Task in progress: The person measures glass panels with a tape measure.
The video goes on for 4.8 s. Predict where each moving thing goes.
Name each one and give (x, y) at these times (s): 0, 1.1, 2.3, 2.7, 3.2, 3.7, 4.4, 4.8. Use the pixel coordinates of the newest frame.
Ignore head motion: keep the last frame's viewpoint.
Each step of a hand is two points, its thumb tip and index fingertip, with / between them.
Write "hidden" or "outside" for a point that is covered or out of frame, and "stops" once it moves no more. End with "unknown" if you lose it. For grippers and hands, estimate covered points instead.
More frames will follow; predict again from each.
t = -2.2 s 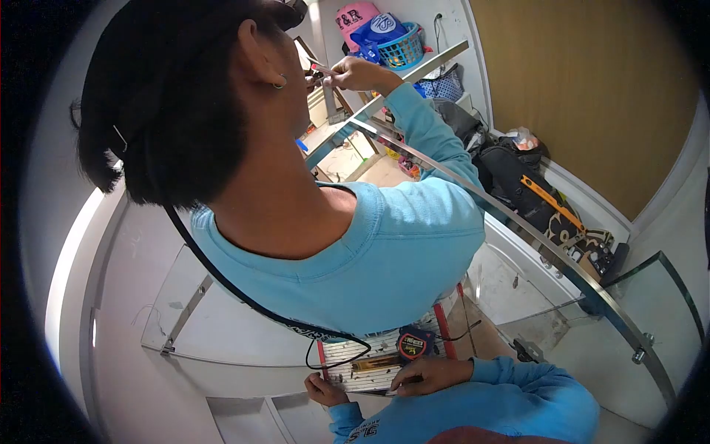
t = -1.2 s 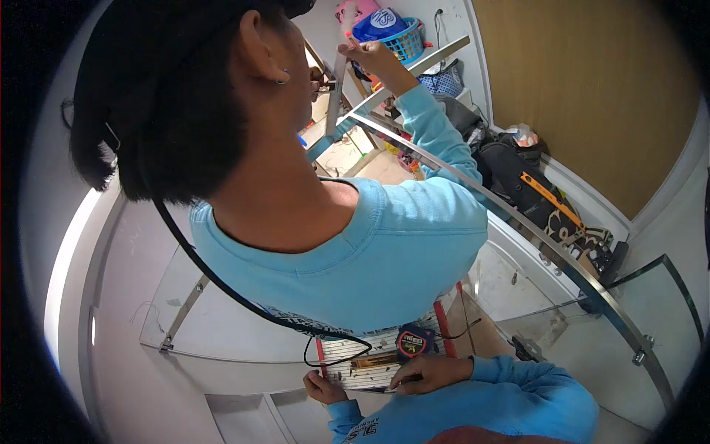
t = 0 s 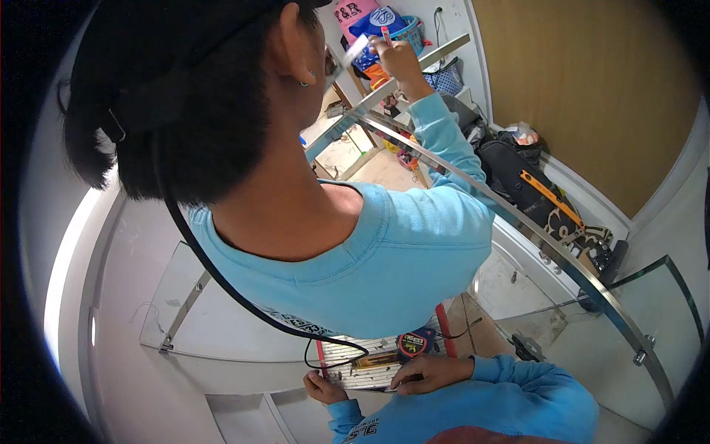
right hand: (402, 393)/(395, 389) (402, 393)/(394, 389) (393, 389)/(388, 382) (391, 386)/(385, 377) (391, 386)/(385, 377) (393, 388)/(386, 381) (432, 365)/(411, 356) (443, 363)/(417, 354)

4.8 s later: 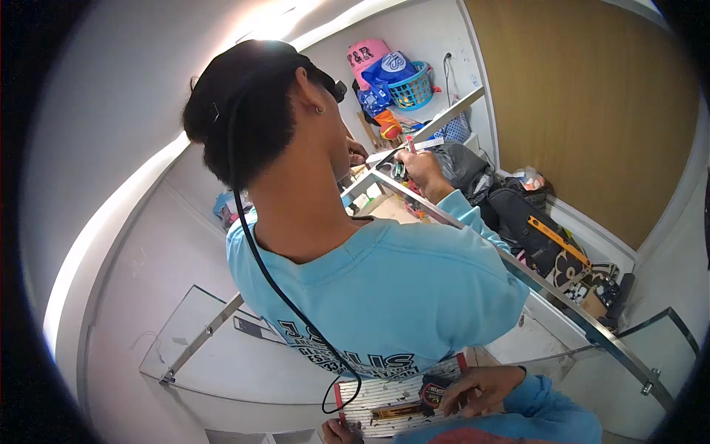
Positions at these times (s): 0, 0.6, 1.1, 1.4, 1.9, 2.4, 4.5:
metal angle ruler: (392, 153) (392, 153) (381, 114) (367, 118) (381, 115) (378, 147) (409, 320)
right hand: (466, 414)/(440, 407) (466, 411)/(468, 375) (390, 96)/(399, 93) (377, 120)/(374, 112) (397, 104)/(389, 99) (390, 129)/(382, 120) unknown

